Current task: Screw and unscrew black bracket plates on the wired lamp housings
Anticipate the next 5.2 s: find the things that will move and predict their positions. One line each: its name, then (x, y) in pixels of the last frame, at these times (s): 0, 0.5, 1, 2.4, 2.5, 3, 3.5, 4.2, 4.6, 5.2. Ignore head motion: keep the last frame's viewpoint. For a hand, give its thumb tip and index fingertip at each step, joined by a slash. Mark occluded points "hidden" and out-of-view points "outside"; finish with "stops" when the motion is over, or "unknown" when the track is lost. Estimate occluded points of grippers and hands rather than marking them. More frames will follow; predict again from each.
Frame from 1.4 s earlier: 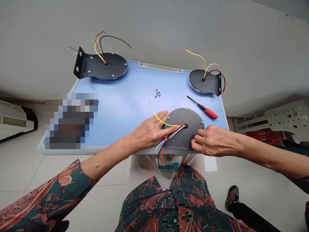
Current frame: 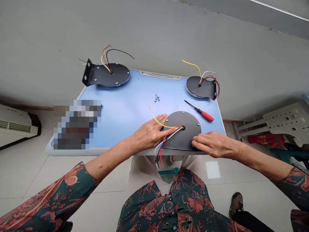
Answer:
right hand: (199, 145)/(194, 146) (195, 145)/(201, 145) (198, 144)/(195, 145) (198, 147)/(195, 146) (198, 146)/(196, 147) (184, 121)/(188, 123) (157, 101)/(158, 103) (161, 102)/(159, 105) (174, 119)/(175, 122) (174, 139)/(173, 142)

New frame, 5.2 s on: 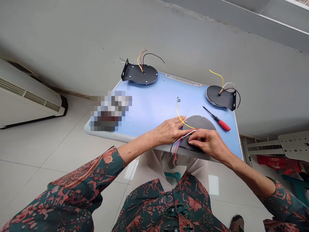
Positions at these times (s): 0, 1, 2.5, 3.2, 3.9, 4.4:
red-handled screwdriver: (218, 121) (218, 121) (262, 144) (218, 153) (218, 156) (217, 156)
right hand: (190, 141)/(189, 143) (191, 139)/(188, 144) (276, 142)/(267, 141) (221, 151)/(221, 151) (222, 155)/(221, 154) (220, 155)/(220, 155)

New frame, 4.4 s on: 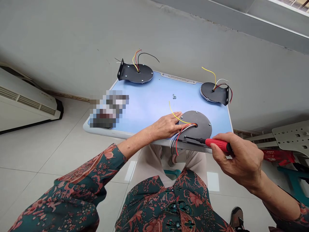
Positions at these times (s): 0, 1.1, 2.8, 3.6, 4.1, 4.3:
red-handled screwdriver: (208, 142) (209, 137) (199, 121) (198, 121) (196, 123) (198, 125)
right hand: (212, 142)/(212, 142) (214, 136)/(214, 137) (194, 113)/(207, 121) (197, 119)/(199, 119) (199, 119)/(203, 120) (204, 119)/(204, 122)

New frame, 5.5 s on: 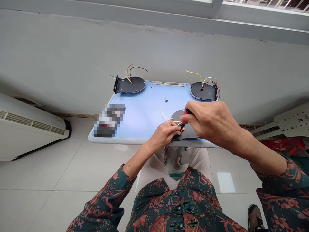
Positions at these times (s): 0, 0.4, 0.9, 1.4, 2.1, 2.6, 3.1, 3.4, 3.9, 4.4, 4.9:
red-handled screwdriver: (184, 121) (183, 121) (190, 119) (224, 122) (217, 124) (213, 118) (215, 121) (215, 121) (216, 120) (212, 119) (213, 118)
left hand: (180, 130)/(181, 134) (179, 130)/(180, 135) (178, 131)/(181, 132) (192, 131)/(197, 130) (189, 130)/(198, 132) (196, 130)/(198, 133) stops
right hand: (184, 113)/(190, 116) (185, 116)/(181, 116) (192, 117)/(193, 116) (227, 117)/(231, 118) (219, 119)/(221, 119) (209, 117)/(214, 116) (216, 114)/(217, 119) (217, 113)/(217, 114) (216, 114)/(217, 118) (214, 116)/(213, 115) (209, 116)/(215, 118)

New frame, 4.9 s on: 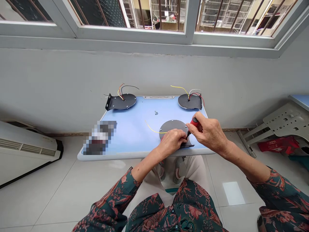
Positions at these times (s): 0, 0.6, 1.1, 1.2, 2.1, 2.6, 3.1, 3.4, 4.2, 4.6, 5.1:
red-handled screwdriver: (192, 126) (191, 126) (204, 115) (203, 115) (197, 114) (197, 115) (195, 115) (196, 110) (192, 111) (191, 113) (191, 114)
left hand: (183, 139)/(185, 143) (185, 140)/(183, 144) (181, 133)/(186, 129) (180, 130)/(186, 126) (181, 126)/(187, 125) (181, 126)/(187, 125) (181, 126)/(187, 125) (181, 126)/(187, 125) (188, 125)/(188, 127) (186, 133)/(188, 126) (186, 134)/(187, 125)
right hand: (188, 124)/(195, 126) (187, 126)/(194, 128) (203, 110)/(209, 115) (203, 109)/(209, 114) (196, 109)/(201, 113) (196, 109)/(201, 113) (194, 109)/(199, 112) (195, 104)/(203, 107) (188, 108)/(194, 108) (189, 111)/(188, 109) (183, 104)/(194, 108)

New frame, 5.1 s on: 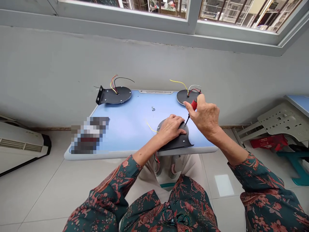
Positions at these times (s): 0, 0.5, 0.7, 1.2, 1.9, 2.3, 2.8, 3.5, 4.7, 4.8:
wired lamp housing with black bracket plate: (174, 133) (174, 133) (174, 134) (174, 134) (174, 135) (175, 134) (173, 132) (168, 133) (127, 83) hidden
red-handled screwdriver: (191, 111) (191, 110) (191, 110) (191, 111) (191, 111) (188, 112) (200, 107) (188, 105) (187, 109) (187, 109)
left hand: (185, 132)/(185, 123) (186, 123)/(186, 126) (185, 123)/(186, 125) (185, 123)/(186, 125) (185, 123)/(186, 125) (171, 112)/(173, 108) (176, 151)/(180, 145) (154, 140)/(156, 141) (119, 84)/(121, 85) unknown
right hand: (182, 101)/(194, 106) (187, 106)/(191, 108) (182, 103)/(194, 109) (188, 103)/(194, 109) (188, 102)/(190, 106) (183, 109)/(189, 110) (208, 96)/(207, 104) (193, 96)/(195, 102) (191, 105)/(192, 107) (191, 106)/(192, 107)

